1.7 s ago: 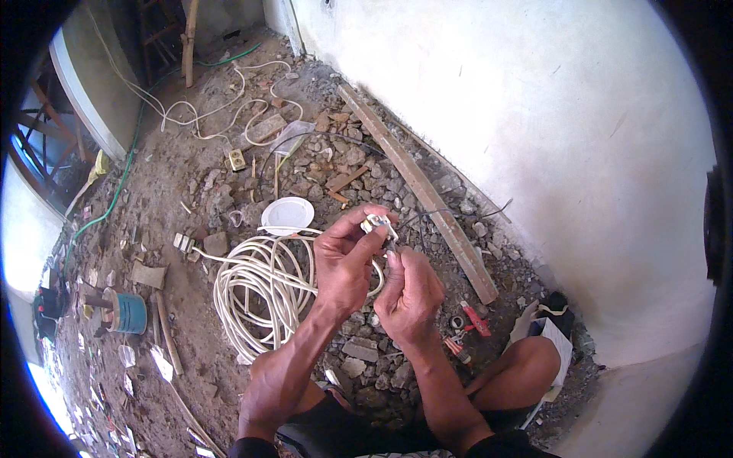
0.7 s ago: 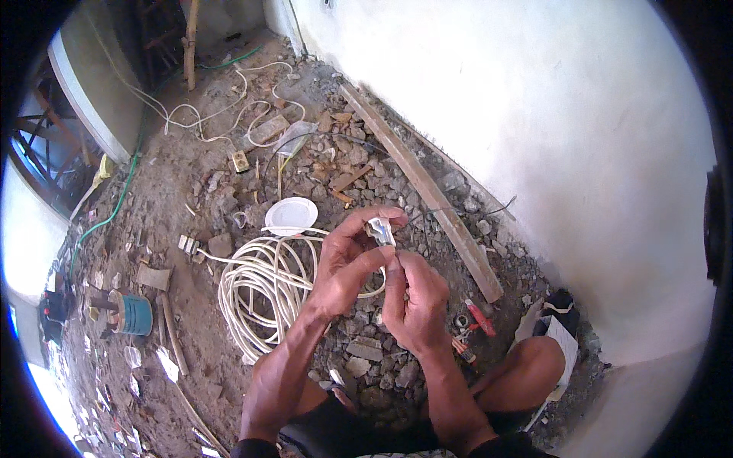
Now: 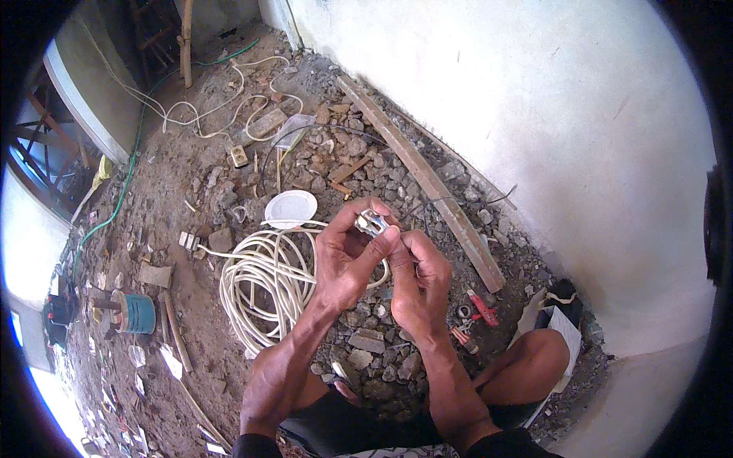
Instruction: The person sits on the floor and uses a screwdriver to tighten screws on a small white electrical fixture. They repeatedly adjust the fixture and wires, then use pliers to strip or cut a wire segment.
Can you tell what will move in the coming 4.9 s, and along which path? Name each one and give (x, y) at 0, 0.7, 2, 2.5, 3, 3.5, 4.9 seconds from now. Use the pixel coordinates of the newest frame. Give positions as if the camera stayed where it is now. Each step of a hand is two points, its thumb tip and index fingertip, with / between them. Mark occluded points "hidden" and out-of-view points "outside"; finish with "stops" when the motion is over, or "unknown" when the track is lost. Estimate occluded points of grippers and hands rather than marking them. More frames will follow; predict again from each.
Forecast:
white electrical plug: (371, 223) (367, 219) (392, 238) (398, 245) (400, 243) (371, 218) (363, 211)
left hand: (391, 235)/(386, 209) (372, 230)/(375, 208) (399, 254)/(409, 211) (393, 265)/(415, 222) (396, 260)/(418, 226) (376, 233)/(378, 195) (384, 228)/(375, 191)
right hand: (395, 243)/(394, 257) (387, 247)/(391, 256) (407, 249)/(406, 247) (410, 258)/(415, 255) (412, 250)/(412, 246) (387, 261)/(392, 251) (382, 228)/(380, 234)

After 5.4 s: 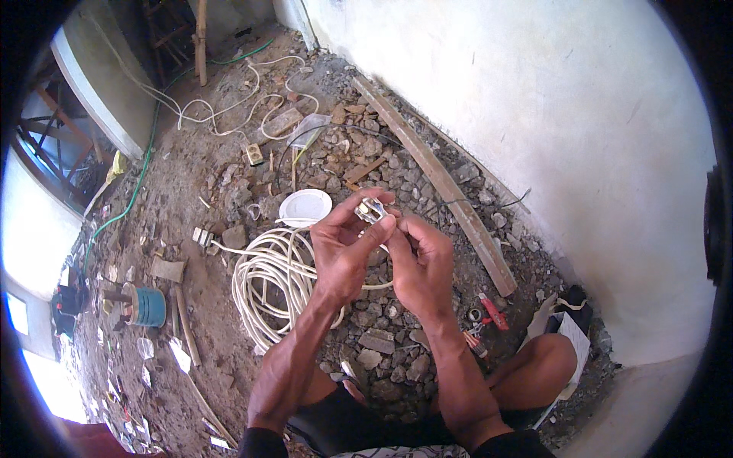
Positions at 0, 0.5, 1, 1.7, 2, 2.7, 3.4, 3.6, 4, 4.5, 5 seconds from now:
white electrical plug: (371, 211) (362, 207) (365, 209) (357, 214) (357, 211) (387, 189) (475, 244) (471, 251) (454, 292) (444, 298) (438, 306)
coiled white cable: (276, 284) (272, 286) (272, 284) (272, 286) (273, 286) (324, 279) (381, 274) (379, 274) (359, 274) (322, 285) (315, 285)
orange-handled screwdriver: (473, 342) (473, 342) (473, 342) (473, 342) (473, 342) (473, 342) (463, 334) (464, 336) (506, 328) (506, 326) (496, 313)
left hand: (387, 222)/(381, 191) (359, 210)/(368, 187) (364, 214)/(370, 190) (358, 217)/(365, 199) (359, 216)/(364, 196) (385, 202)/(385, 178) (478, 253)/(482, 241) (473, 259)/(476, 250) (457, 300)/(456, 288) (444, 307)/(447, 299) (437, 313)/(442, 305)
right hand: (391, 225)/(385, 228) (378, 229)/(375, 229) (387, 238)/(392, 246) (378, 242)/(378, 245) (374, 246)/(371, 242) (446, 265)/(452, 247) (457, 348)/(463, 340) (459, 348)/(463, 338) (502, 348)/(499, 339) (497, 345)/(498, 330) (488, 335)/(486, 319)

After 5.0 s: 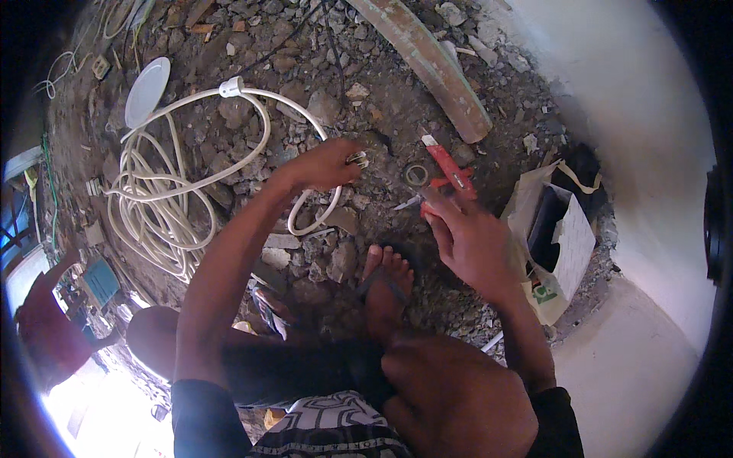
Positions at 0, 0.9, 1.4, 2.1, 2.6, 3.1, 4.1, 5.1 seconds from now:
coiled white cable: (160, 206) (166, 200) (166, 205) (173, 205) (147, 208) (165, 205) (161, 203) (166, 192)
orange-handled screwdriver: (441, 206) (413, 183) (415, 181) hidden hidden (411, 178) (421, 174) (434, 173)
left hand: (355, 174)/(365, 155) (349, 169)/(348, 148) (355, 175)/(352, 150) (385, 157)/(382, 144) (346, 165)/(345, 141) (348, 173)/(351, 147) (352, 172)/(350, 152) (366, 168)/(372, 135)
right hand: (436, 223)/(431, 195) (428, 199)/(416, 178) (430, 200)/(417, 175) (451, 181)/(433, 164) (428, 191)/(405, 157) (431, 206)/(407, 172) (438, 191)/(426, 159) (453, 184)/(448, 161)

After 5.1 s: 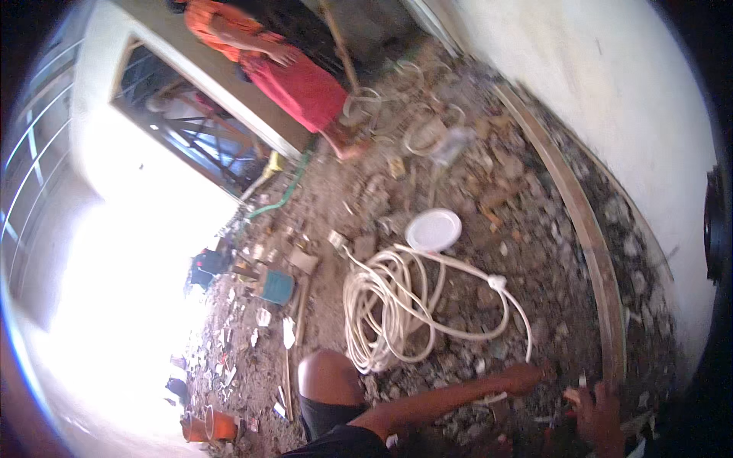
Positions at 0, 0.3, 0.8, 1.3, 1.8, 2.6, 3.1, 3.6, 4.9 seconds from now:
coiled white cable: (391, 307) (380, 314) (381, 311) (379, 313) (396, 317) (395, 318) (396, 325) stops
orange-handled screwdriver: (569, 401) (572, 394) (567, 394) (566, 396) (565, 398) (565, 397) (565, 398) (557, 414) (561, 428)
left hand: (528, 383)/(545, 361) (522, 385)/(541, 359) (526, 382)/(539, 366) (526, 382)/(534, 373) (527, 382)/(534, 364) (523, 375)/(529, 359) (538, 352)/(535, 359) (538, 350)/(525, 378) (536, 366)/(524, 383)
right hand: (576, 413)/(582, 396) (577, 395)/(577, 387) (573, 398)/(574, 386) (556, 405)/(570, 381) (566, 407)/(570, 392) (563, 407)/(564, 394) (569, 425)/(574, 402) (556, 442)/(566, 417) (557, 446)/(565, 421)

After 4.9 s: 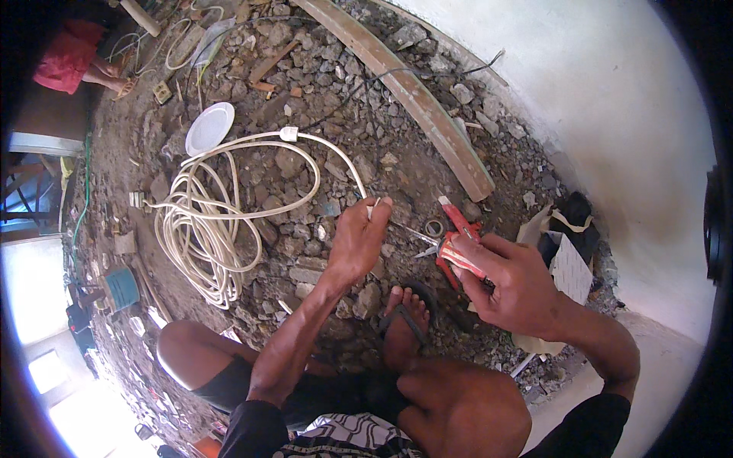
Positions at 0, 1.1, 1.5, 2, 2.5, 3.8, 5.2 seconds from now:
white electrical plug: (373, 211) (378, 216) (376, 210) (386, 210) (392, 209) (401, 212) (397, 207)
orange-handled screwdriver: (456, 252) (457, 266) (451, 261) (460, 265) (460, 261) (465, 262) (429, 208)
left hand: (383, 200)/(380, 223) (389, 208)/(382, 230) (387, 205)/(382, 224) (392, 203)/(387, 218) (399, 204)/(391, 215) (407, 210)/(398, 215) (384, 216)/(400, 233)
right hand: (466, 275)/(456, 243) (465, 284)/(459, 253) (475, 283)/(461, 253) (469, 274)/(458, 246) (471, 277)/(462, 249) (469, 278)/(468, 253) (408, 189)/(422, 186)

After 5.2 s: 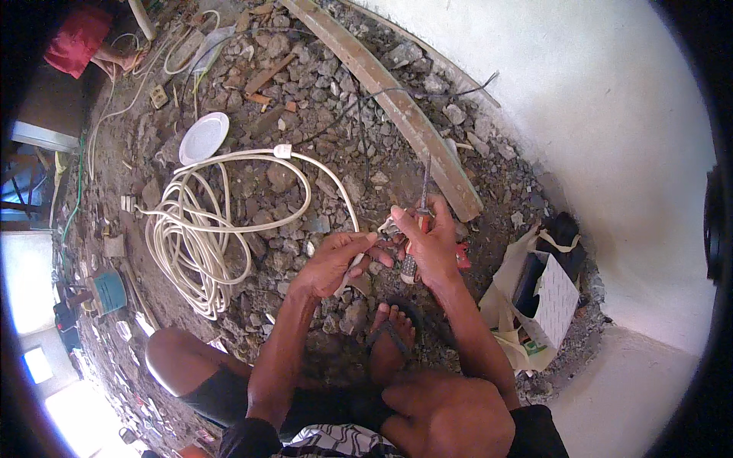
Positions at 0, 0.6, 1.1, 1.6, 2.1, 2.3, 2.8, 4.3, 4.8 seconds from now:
white electrical plug: (387, 227) (380, 231) (382, 230) (397, 242) (401, 246) (400, 247) (400, 249) (395, 246) (394, 244)
coiled white cable: (197, 242) (201, 238) (211, 235) (210, 235) (210, 235) (210, 235) (211, 235) (215, 234) (218, 233)
orange-handled screwdriver: (419, 229) (432, 263) (431, 293) (434, 292) (436, 290) (436, 291) (440, 309) (443, 300) (441, 299)
left hand: (375, 235)/(389, 253) (371, 240)/(368, 240) (381, 243)/(373, 230) (391, 258)/(385, 240) (390, 264)/(388, 242) (393, 263)/(390, 243) (391, 266)/(392, 245) (386, 262)/(387, 242) (386, 260)/(386, 242)
right hand: (399, 210)/(413, 206) (424, 266)/(432, 245) (431, 301)/(432, 274) (439, 309)/(430, 278) (444, 312)/(433, 280) (445, 314)/(433, 281) (439, 314)/(435, 285) (447, 315)/(452, 299) (448, 310)/(448, 297)

